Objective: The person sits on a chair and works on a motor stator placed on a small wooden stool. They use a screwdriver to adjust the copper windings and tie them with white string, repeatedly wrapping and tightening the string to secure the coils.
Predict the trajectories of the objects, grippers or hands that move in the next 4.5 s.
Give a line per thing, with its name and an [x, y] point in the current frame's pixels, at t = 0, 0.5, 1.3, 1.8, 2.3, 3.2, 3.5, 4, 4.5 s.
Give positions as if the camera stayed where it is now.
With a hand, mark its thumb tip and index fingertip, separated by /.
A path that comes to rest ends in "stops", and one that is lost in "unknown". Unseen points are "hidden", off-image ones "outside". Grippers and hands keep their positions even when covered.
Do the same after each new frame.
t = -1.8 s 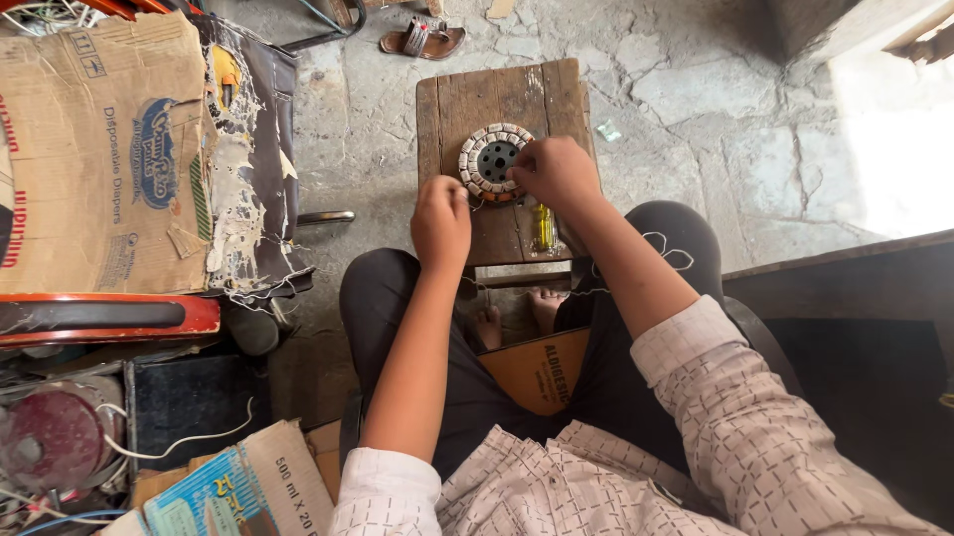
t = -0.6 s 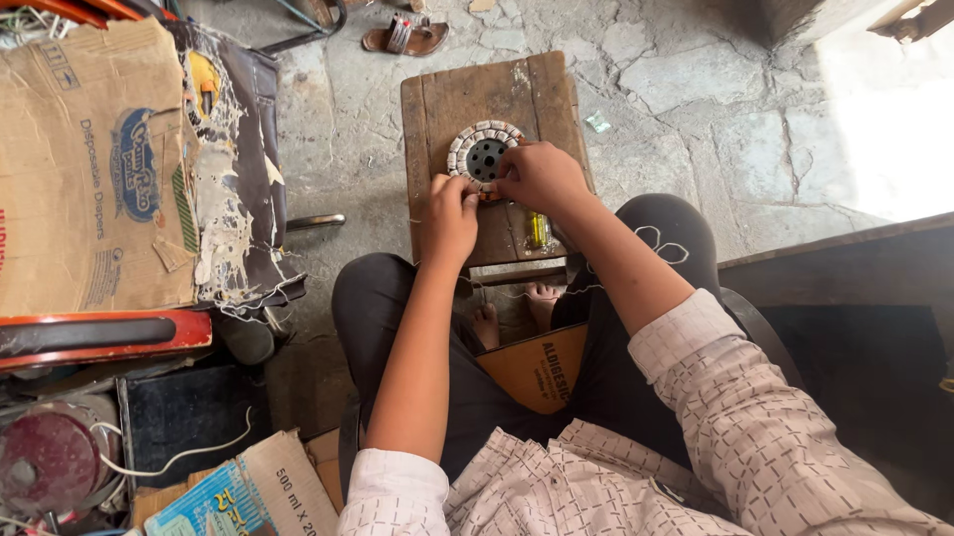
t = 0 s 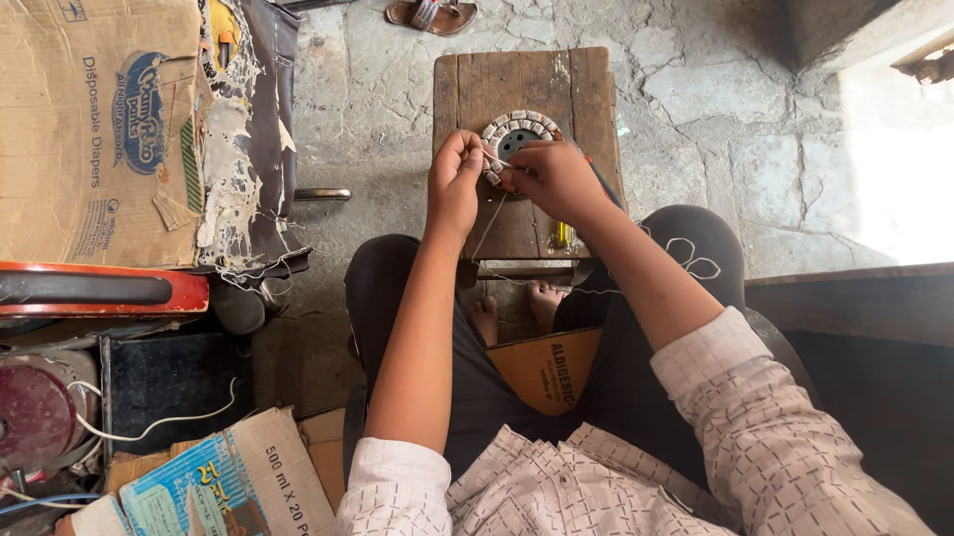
white string: [498, 167] [510, 175] [501, 170] [539, 178] [511, 146] [527, 164] [527, 169] [521, 176] [533, 228]
left hand: [483, 149]/[483, 156] [525, 171]/[524, 179] [461, 133]/[473, 143] [565, 178]/[541, 167] [529, 133]/[522, 134] [536, 145]/[529, 135] [521, 139]/[520, 142] [498, 143]/[508, 145] [442, 148]/[421, 134]
right hand: [505, 176]/[514, 174] [522, 156]/[520, 168] [524, 211]/[519, 176] [562, 148]/[564, 149] [527, 189]/[530, 178] [531, 179]/[540, 171] [534, 173]/[547, 170] [537, 169]/[542, 158] [573, 227]/[613, 224]

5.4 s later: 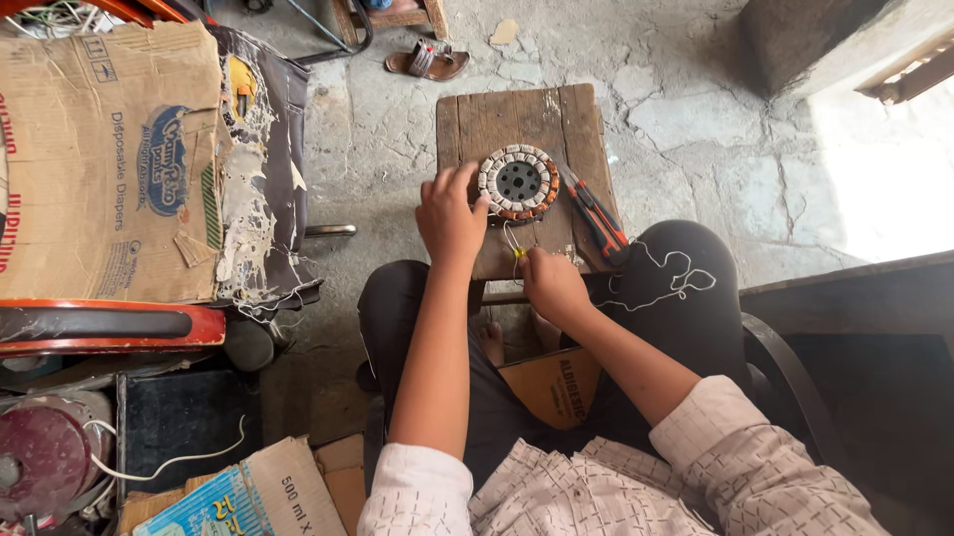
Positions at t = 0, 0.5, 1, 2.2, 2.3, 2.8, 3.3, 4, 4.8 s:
yellow-handled screwdriver: [519, 255] [512, 234] [498, 249] [555, 233] [517, 248] [516, 247] [515, 246] [515, 251] [511, 243]
left hand: [489, 199]/[472, 170] [489, 183]/[483, 167] [485, 192]/[475, 176] [498, 215]/[479, 168] [505, 222]/[485, 173] [505, 218]/[489, 175] [504, 219]/[487, 176] [501, 217]/[484, 174] [497, 215]/[486, 180]
right hand: [521, 260]/[531, 270] [516, 243]/[524, 258] [513, 267]/[523, 266] [562, 250]/[568, 250] [529, 248]/[538, 248] [526, 257]/[541, 259] [523, 256]/[543, 256] [522, 260]/[541, 264] [522, 250]/[536, 258]

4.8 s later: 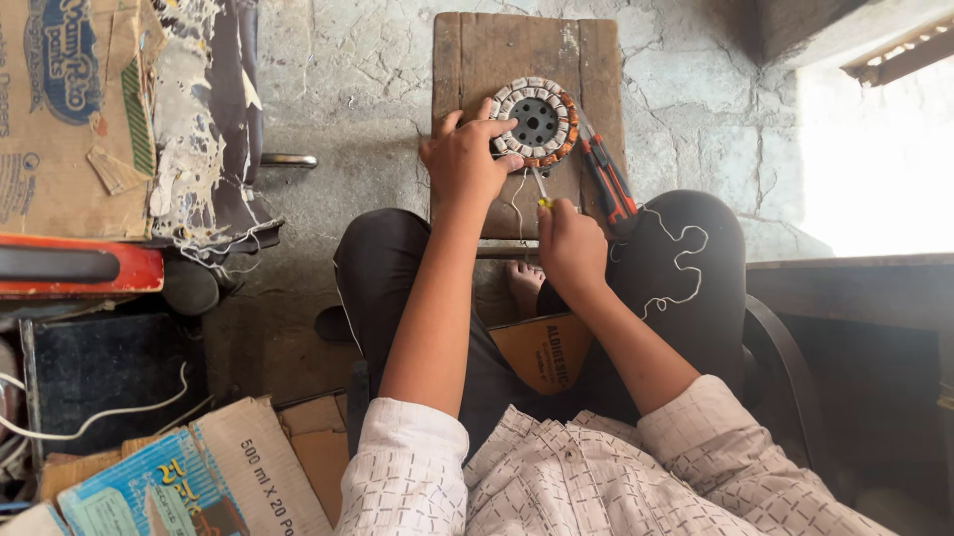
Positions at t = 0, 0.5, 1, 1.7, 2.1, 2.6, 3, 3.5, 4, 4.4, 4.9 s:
white string: [517, 203] [517, 203] [523, 195] [497, 137] [487, 117] [491, 108] [595, 159] [330, 153] [478, 169] [531, 162] [548, 144]
yellow-handled screwdriver: [544, 203] [544, 204] [537, 201] [614, 142] [600, 125] [614, 129] stops
left hand: [520, 167]/[512, 124] [515, 152]/[516, 124] [520, 155]/[520, 141] [478, 94]/[487, 111] [462, 73]/[467, 90] [462, 46]/[453, 55] [590, 147]/[572, 155] outside/[39, 212] [351, 44]/[256, 35] [521, 174]/[507, 148] [520, 168]/[512, 162]
right hand: [544, 210]/[556, 220] [540, 210]/[555, 220] [535, 204]/[545, 223] [619, 149]/[631, 151] [614, 119]/[619, 110] [546, 132]/[555, 131] [644, 107]/[633, 99] [538, 174]/[537, 144] [477, 274]/[468, 271] [560, 194]/[569, 197] [622, 94]/[612, 104]

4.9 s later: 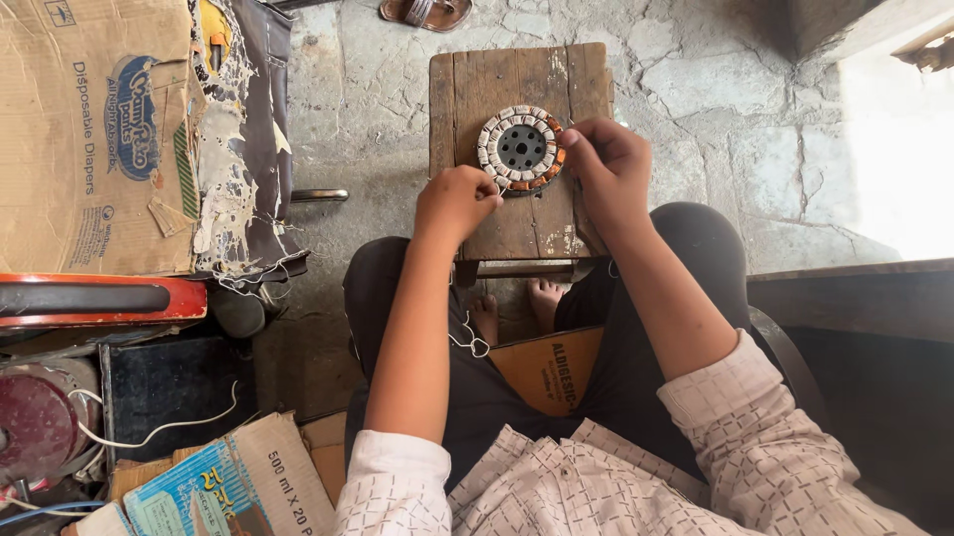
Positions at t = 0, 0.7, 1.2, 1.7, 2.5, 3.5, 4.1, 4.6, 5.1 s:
white string: [514, 182] [481, 193] [491, 171] [492, 172] [455, 197] [451, 189] [453, 185] [525, 175] [548, 148]
left hand: [497, 202]/[491, 197] [458, 157]/[449, 157] [487, 152]/[479, 153] [488, 159]/[486, 156] [439, 115]/[417, 94] [384, 200]/[368, 164] [338, 110]/[313, 98] [524, 176]/[521, 160] [523, 148]/[502, 160]
right hand: [565, 137]/[561, 144] [518, 184]/[512, 171] [507, 181]/[519, 177] [514, 186]/[511, 178] [518, 190]/[511, 181] [524, 183]/[526, 172] [516, 176]/[512, 174] [531, 155]/[533, 145] [583, 119]/[581, 119]

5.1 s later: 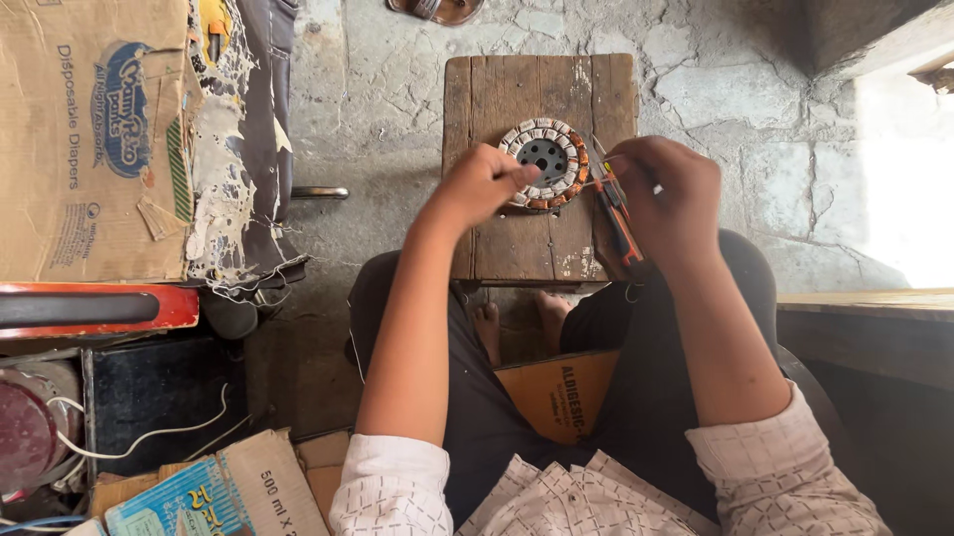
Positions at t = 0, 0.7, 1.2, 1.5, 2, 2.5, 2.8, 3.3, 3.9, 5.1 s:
white string: [574, 183] [530, 180] [495, 158] [450, 165] [524, 215] [529, 214] [524, 209] [518, 210] [521, 210] [515, 182]
left hand: [545, 179]/[521, 188] [555, 151]/[559, 154] [478, 96]/[495, 113] [366, 119]/[356, 86] [543, 182]/[542, 161] [516, 173]/[524, 175] [526, 172]/[525, 161] [506, 206]/[496, 196] [512, 188]/[498, 180] [514, 145]/[514, 138]
right hand: [617, 161]/[614, 159] [568, 193]/[567, 153] [554, 179]/[557, 172] [564, 167]/[568, 159] [587, 154]/[581, 149] [544, 181]/[545, 152] [523, 192]/[533, 183] [531, 180]/[539, 178] [543, 158]/[551, 163] [519, 197]/[518, 181]

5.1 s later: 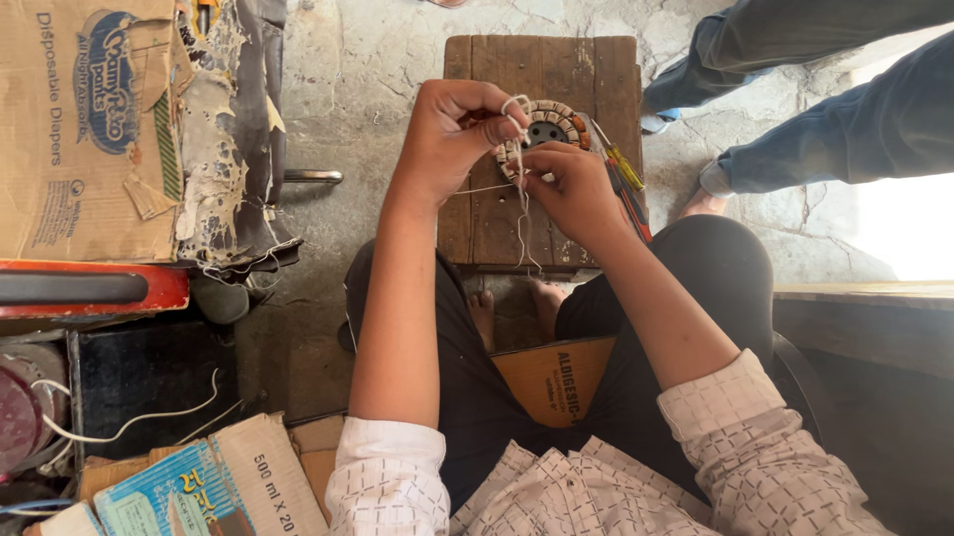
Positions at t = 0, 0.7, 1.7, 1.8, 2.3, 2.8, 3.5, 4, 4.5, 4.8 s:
white string: [519, 167] [520, 217] [520, 164] [522, 159] [514, 219] [515, 162] [517, 201] [481, 142] [501, 199] [505, 190]
left hand: [521, 128]/[520, 121] [577, 149]/[559, 119] [539, 99]/[521, 105] [525, 86]/[521, 97] [585, 162]/[564, 90] [525, 99]/[540, 104] [559, 125]/[556, 125] [457, 62]/[468, 75] [332, 96]/[248, 62] [434, 94]/[383, 57]
right hand: [522, 183]/[520, 167] [565, 141]/[566, 130] [524, 171]/[530, 147] [518, 180]/[522, 167] [571, 140]/[567, 130] [520, 186]/[525, 174] [565, 136]/[580, 99] [530, 165]/[529, 157] [526, 207]/[546, 203] [509, 209]/[520, 209]

